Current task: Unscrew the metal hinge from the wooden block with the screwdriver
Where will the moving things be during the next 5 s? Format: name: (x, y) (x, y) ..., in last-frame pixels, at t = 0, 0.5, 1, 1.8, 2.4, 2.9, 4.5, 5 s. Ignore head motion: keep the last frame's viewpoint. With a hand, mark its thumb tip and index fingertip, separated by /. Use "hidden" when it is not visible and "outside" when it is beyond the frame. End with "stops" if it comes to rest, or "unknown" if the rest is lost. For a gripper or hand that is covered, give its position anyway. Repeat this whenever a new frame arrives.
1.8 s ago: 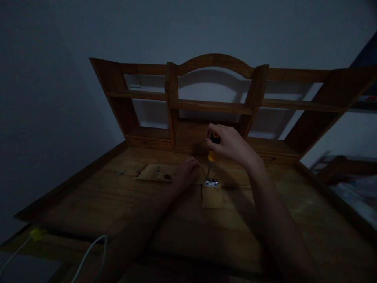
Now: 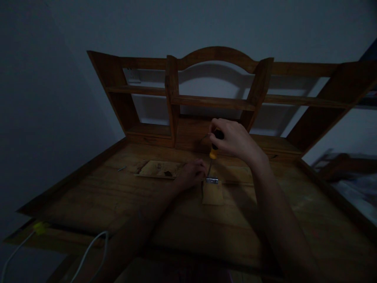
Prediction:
right hand: (211, 135)/(212, 134) (212, 137)/(210, 133) (213, 138)/(210, 132) (210, 136)/(210, 134) (214, 139)/(211, 133) (211, 136)/(203, 131) (212, 137)/(209, 131) (208, 137)/(208, 129)

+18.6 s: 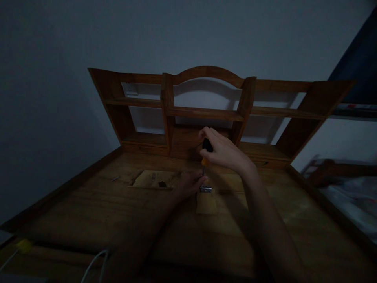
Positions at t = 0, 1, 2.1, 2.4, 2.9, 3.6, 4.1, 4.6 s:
left hand: (206, 177)/(202, 182) (205, 177)/(205, 178) (206, 178)/(207, 179) (206, 178)/(205, 180) (207, 177)/(204, 179) (203, 187)/(203, 185) (205, 187)/(203, 186) (206, 187)/(201, 185)

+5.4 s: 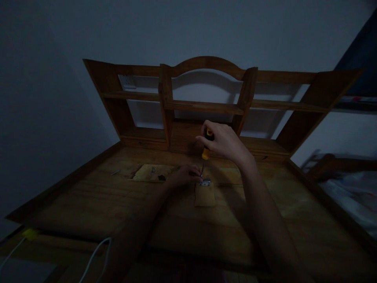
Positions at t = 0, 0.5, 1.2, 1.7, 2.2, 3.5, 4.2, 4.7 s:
yellow and black screwdriver: (206, 153) (205, 152) (205, 142) (219, 129) (230, 134) (218, 154) (216, 156) (215, 156)
small metal screw: (201, 179) (201, 179) (198, 166) hidden hidden (120, 173) stops
left hand: (204, 181)/(202, 180) (205, 180)/(201, 179) (200, 168)/(197, 168) (150, 152)/(151, 153) (147, 161)/(144, 158) (210, 183)/(209, 182) (208, 183)/(209, 183) (208, 183)/(206, 183)
right hand: (201, 138)/(204, 136) (203, 139)/(202, 133) (207, 131)/(206, 124) (224, 112)/(225, 101) (234, 117)/(236, 109) (215, 142)/(218, 137) (211, 144)/(214, 140) (211, 144)/(215, 139)

